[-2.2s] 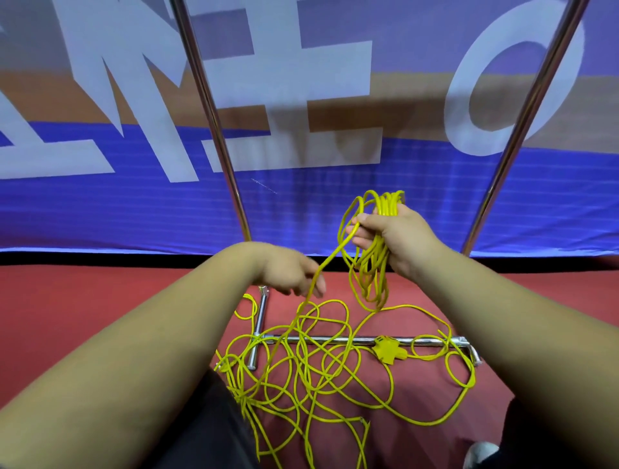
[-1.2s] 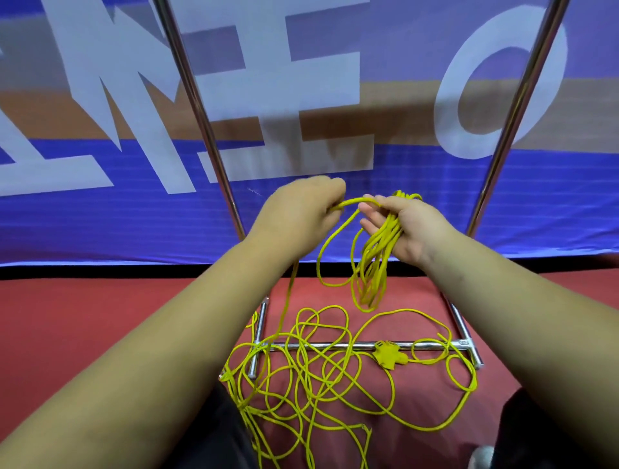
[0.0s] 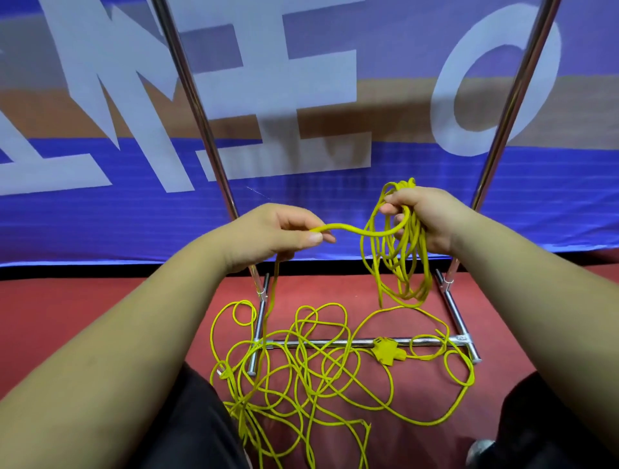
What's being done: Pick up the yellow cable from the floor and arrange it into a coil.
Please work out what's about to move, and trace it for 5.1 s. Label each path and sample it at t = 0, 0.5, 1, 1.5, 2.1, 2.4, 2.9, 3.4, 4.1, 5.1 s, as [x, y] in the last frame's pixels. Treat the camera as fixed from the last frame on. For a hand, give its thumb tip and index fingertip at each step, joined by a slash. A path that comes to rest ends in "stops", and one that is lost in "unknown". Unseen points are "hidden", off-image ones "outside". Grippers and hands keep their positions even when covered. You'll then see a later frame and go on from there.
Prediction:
yellow cable: [397, 259] [380, 262] [369, 282] [373, 288] [371, 249] [397, 246] [375, 255] [373, 264] [374, 251] [384, 246]
left hand: [320, 235]/[330, 238] [275, 182]/[285, 195] [260, 188]/[271, 203] [232, 182]/[240, 207] [256, 263]/[245, 281] [263, 204]/[254, 228] [346, 193]/[348, 198] [311, 288]/[307, 291] [301, 163]/[325, 159] [324, 254]/[319, 263]
right hand: [386, 200]/[386, 201] [367, 192]/[370, 223] [356, 204]/[364, 223] [355, 211]/[364, 226] [406, 154]/[400, 167] [412, 159]/[408, 170] [355, 191]/[355, 197] [368, 194]/[369, 204] [378, 165]/[370, 198] [410, 154]/[414, 167]

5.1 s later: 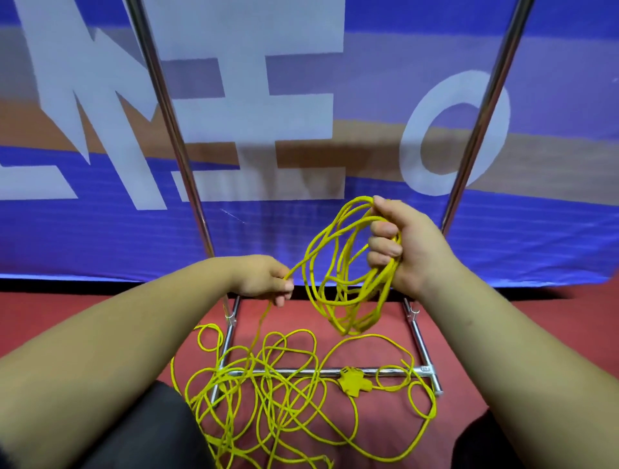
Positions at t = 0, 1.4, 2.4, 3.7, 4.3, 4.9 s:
yellow cable: [348, 282] [348, 295] [383, 268] [350, 305] [315, 316] [324, 299]
left hand: [292, 285]/[287, 294] [260, 252]/[254, 255] [277, 267]/[273, 273] [281, 265]/[284, 272] [260, 313]/[261, 290] [221, 258]/[237, 257]
right hand: [374, 199]/[376, 212] [349, 218]/[354, 224] [419, 184]/[417, 198] [327, 238]/[333, 243] [303, 248]/[306, 256] [330, 229]/[327, 235]

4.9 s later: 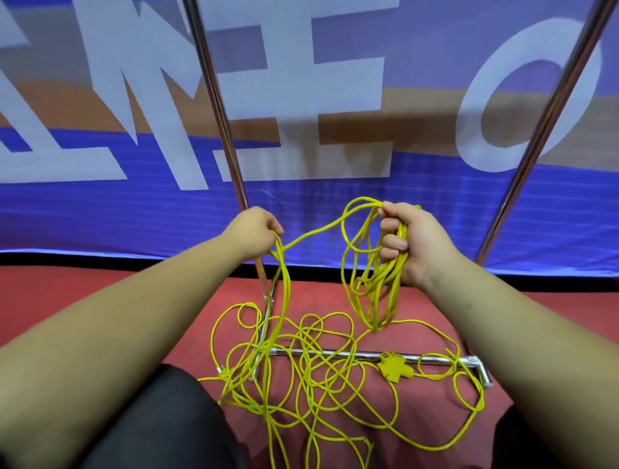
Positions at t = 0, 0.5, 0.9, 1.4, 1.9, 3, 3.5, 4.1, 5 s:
yellow cable: [373, 280] [381, 300] [377, 292] [375, 313] [400, 327] [398, 319] [388, 320] [400, 330] [387, 285]
left hand: [265, 236]/[281, 236] [248, 228]/[259, 222] [247, 218]/[254, 209] [322, 266]/[323, 249] [302, 234]/[310, 239] [322, 261]/[324, 265] [304, 280]/[298, 283] [291, 236]/[275, 233] [252, 302]/[266, 308]
right hand: [382, 206]/[380, 213] [376, 223]/[373, 230] [369, 219]/[366, 227] [346, 244]/[340, 248] [370, 254]/[363, 262] [364, 247]/[366, 256] [361, 246]/[364, 257] [362, 260]/[373, 280] [404, 193]/[405, 207]

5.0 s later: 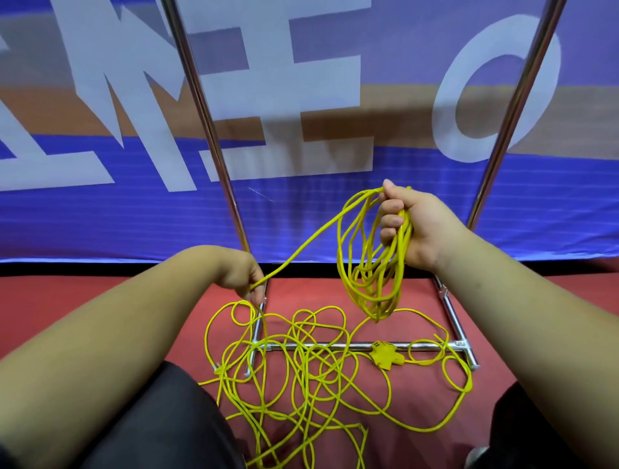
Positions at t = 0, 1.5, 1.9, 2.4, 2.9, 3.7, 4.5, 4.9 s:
yellow cable: [371, 271] [383, 260] [376, 268] [391, 262] [361, 302] [355, 252] [385, 251] [398, 262]
left hand: [243, 295]/[258, 301] [272, 225]/[292, 231] [300, 246]/[305, 273] [298, 245]/[312, 231] [295, 232]/[334, 205] [278, 319]/[302, 314] [234, 171]/[238, 169] [234, 284]/[260, 292]
right hand: [382, 182]/[384, 195] [395, 171]/[390, 194] [364, 188]/[368, 206] [388, 183]/[393, 196] [334, 256]/[327, 252] [353, 196]/[353, 204] [371, 218]/[375, 218] [382, 196]/[388, 204]

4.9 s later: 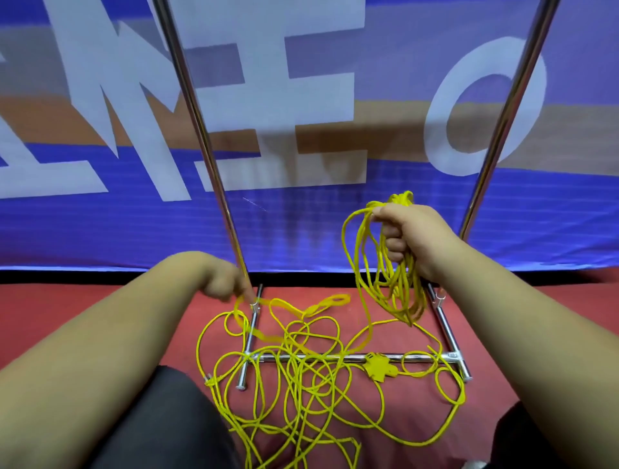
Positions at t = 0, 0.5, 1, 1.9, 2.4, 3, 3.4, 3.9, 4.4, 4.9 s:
yellow cable: [389, 276] [354, 277] [381, 276] [412, 279] [404, 280] [400, 297] [380, 305] [377, 297] [387, 287] [368, 277]
left hand: [226, 296]/[252, 304] [338, 357]/[342, 337] [315, 272]/[292, 285] [272, 203]/[282, 224] [284, 246]/[300, 229] [291, 216]/[293, 225] [335, 231]/[350, 220] [356, 245]/[354, 245] [320, 230]/[334, 235] [313, 226]/[326, 229]
right hand: [373, 211]/[379, 219] [363, 204]/[351, 216] [397, 204]/[384, 221] [398, 206]/[390, 214] [401, 200]/[396, 208] [384, 223]/[388, 233] [363, 235]/[360, 245] [358, 231]/[354, 243] [365, 241]/[364, 242] [349, 240]/[348, 238]

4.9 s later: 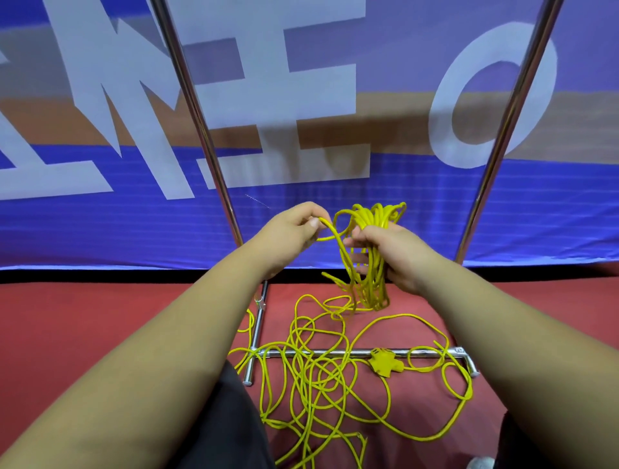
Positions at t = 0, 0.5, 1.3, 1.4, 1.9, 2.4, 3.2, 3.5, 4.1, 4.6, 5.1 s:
yellow cable: [371, 273] [359, 286] [387, 287] [388, 286] [391, 274] [389, 274] [378, 270] [358, 284] [364, 316] [360, 304] [354, 303]
left hand: [314, 222]/[328, 226] [286, 236]/[278, 226] [313, 260]/[316, 275] [318, 263]/[303, 288] [313, 276]/[314, 269] [253, 123]/[257, 121] [324, 236]/[329, 255] [318, 210]/[321, 199] [289, 213]/[268, 242] [279, 205]/[282, 224] [336, 265]/[328, 224]
right hand: [352, 236]/[350, 234] [340, 239]/[339, 239] [383, 226]/[381, 227] [387, 225]/[384, 226] [412, 202]/[397, 206] [389, 204]/[388, 212] [358, 217]/[353, 222] [343, 234]/[333, 239] [337, 260]/[333, 274] [337, 234]/[344, 251] [342, 222]/[349, 238]

